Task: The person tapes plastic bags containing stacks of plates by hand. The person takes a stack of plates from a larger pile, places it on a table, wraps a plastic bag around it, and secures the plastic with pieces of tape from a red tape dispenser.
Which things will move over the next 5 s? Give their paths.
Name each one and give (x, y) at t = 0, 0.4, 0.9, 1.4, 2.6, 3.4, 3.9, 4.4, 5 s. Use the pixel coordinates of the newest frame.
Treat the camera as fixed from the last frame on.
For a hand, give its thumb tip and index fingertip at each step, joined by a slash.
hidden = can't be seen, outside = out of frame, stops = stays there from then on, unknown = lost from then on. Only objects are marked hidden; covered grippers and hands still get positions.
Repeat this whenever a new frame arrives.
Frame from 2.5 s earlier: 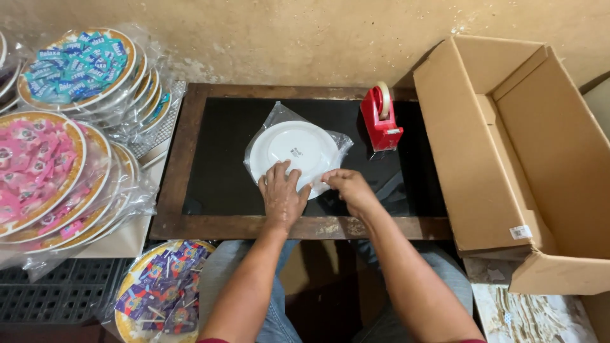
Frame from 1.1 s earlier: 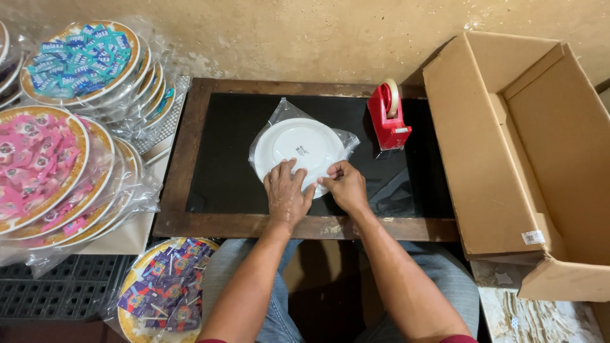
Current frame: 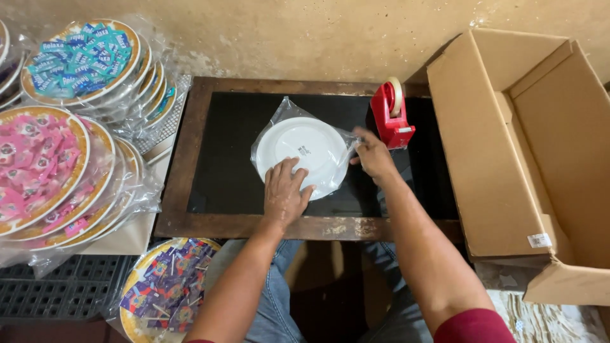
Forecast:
left hand: (313, 187)/(306, 174) (283, 174)/(292, 157) (308, 201)/(305, 188) (311, 190)/(305, 189) (317, 186)/(310, 185) (316, 182)/(310, 171) stops
right hand: (358, 145)/(357, 131) (354, 183)/(354, 177) (331, 202)/(327, 195) (328, 203)/(323, 181) (330, 191)/(330, 178) (327, 180)/(329, 179) (411, 120)/(411, 123) (401, 119)/(399, 124) (408, 131)/(411, 132)

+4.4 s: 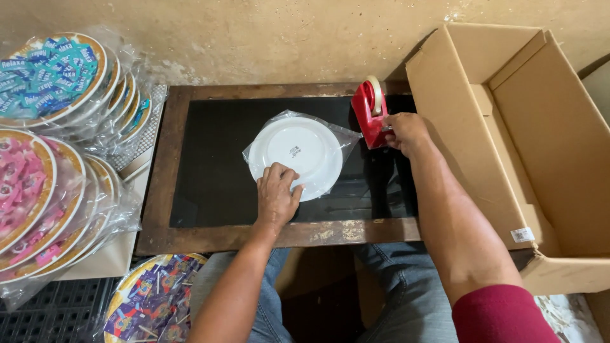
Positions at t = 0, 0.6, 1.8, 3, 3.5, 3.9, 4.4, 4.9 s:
left hand: (302, 188)/(298, 180) (301, 188)/(298, 180) (301, 185)/(297, 178) (303, 186)/(297, 180) (301, 188)/(296, 175) (301, 189)/(294, 176) (300, 189)/(297, 176) (260, 175)/(269, 163)
right hand: (388, 118)/(387, 124) (395, 130)/(399, 131) (368, 153)/(368, 153) (311, 187)/(319, 176) (306, 181)/(320, 176) (307, 175)/(323, 174) (335, 173)/(318, 154) (312, 193)/(298, 175)

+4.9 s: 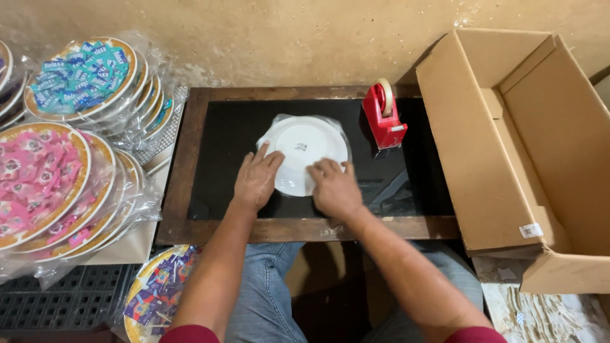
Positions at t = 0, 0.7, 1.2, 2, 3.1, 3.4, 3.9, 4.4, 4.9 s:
left hand: (273, 169)/(282, 158) (301, 186)/(309, 170) (296, 182)/(301, 163) (295, 178)/(306, 168) (316, 186)/(307, 185) (313, 180)/(308, 185) (313, 176)/(305, 166) stops
right hand: (322, 187)/(309, 170) (338, 175)/(322, 164) (334, 198)/(325, 170) (338, 204)/(331, 193) (326, 178)/(327, 176) (323, 181)/(324, 178) (321, 173)/(324, 176) (318, 170)/(324, 175) (318, 169)/(324, 174)

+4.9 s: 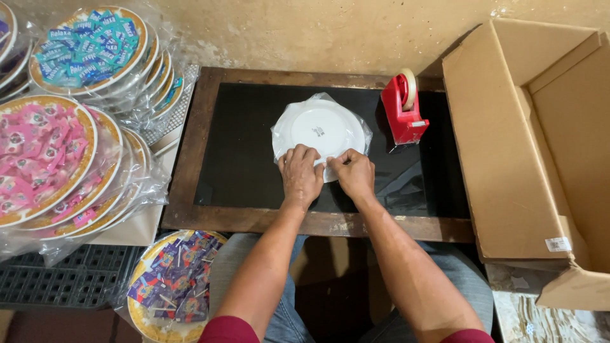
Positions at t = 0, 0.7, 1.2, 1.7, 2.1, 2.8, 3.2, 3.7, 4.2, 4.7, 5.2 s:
right hand: (332, 161)/(337, 167) (430, 121)/(431, 122) (417, 111)/(417, 118) (422, 133)/(424, 137) (419, 139)/(419, 139) (334, 161)/(329, 158) (332, 168)/(331, 160) (329, 164)/(331, 157) (329, 164)/(327, 160) (329, 163)/(325, 154) (372, 146)/(381, 128)

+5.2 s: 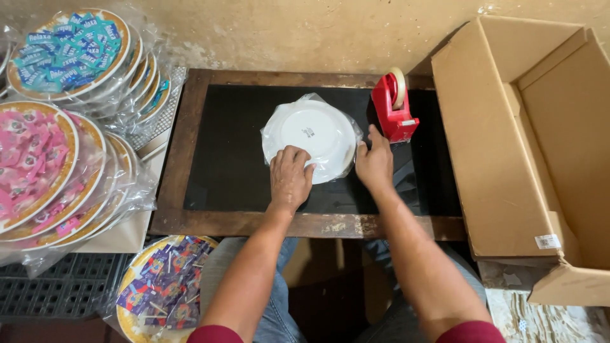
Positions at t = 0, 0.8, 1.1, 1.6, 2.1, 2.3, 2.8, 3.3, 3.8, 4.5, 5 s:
white plate in clear plastic bag: (309, 139) (306, 133) (306, 134) (306, 139) (310, 146) (313, 149) (312, 152) (314, 151) (317, 155) (324, 160) (323, 159)
red tape dispenser: (393, 109) (393, 109) (393, 109) (393, 109) (393, 109) (393, 109) (393, 109) (393, 109) (393, 109) (393, 120) (389, 149)
left hand: (315, 166)/(308, 162) (279, 156)/(290, 138) (303, 176)/(308, 157) (321, 192)/(319, 172) (319, 187)/(314, 186) (320, 188)/(316, 187) (322, 183)/(315, 177) (323, 178)/(320, 174) (326, 181)/(322, 179) (331, 185)/(327, 183) (330, 185)/(327, 182)
right hand: (363, 146)/(371, 128) (349, 154)/(350, 160) (345, 161)/(352, 159) (333, 192)/(327, 180) (332, 188)/(330, 184) (330, 183)/(331, 181) (329, 178)/(334, 181) (329, 178)/(334, 182) (417, 123)/(416, 122) (406, 126)/(403, 131) (413, 153)/(415, 160)

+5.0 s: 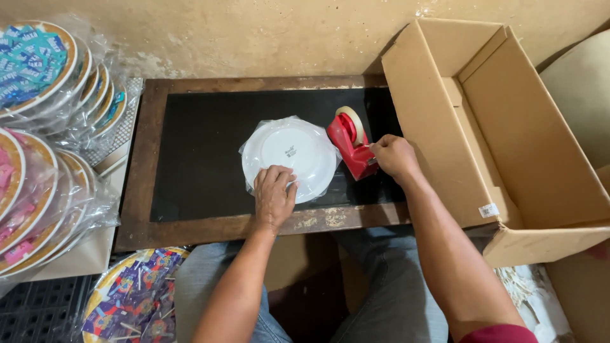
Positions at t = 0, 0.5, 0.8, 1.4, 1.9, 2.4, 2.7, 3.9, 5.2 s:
red tape dispenser: (352, 145) (354, 148) (361, 139) (363, 136) stops
left hand: (299, 184)/(295, 181) (299, 183)/(296, 181) (299, 183)/(295, 181) (299, 184)/(295, 181) (299, 182)/(294, 180) (298, 183)/(294, 180) (297, 184)/(294, 180) (294, 184)/(291, 174) (246, 156)/(240, 150)
right hand: (374, 147)/(377, 153) (374, 149)/(374, 156) (375, 158)/(380, 162) (363, 158)/(365, 165) (365, 164)/(369, 163) (324, 185)/(319, 181) (306, 189)/(303, 182) (297, 181)/(307, 171) (335, 178)/(340, 169)

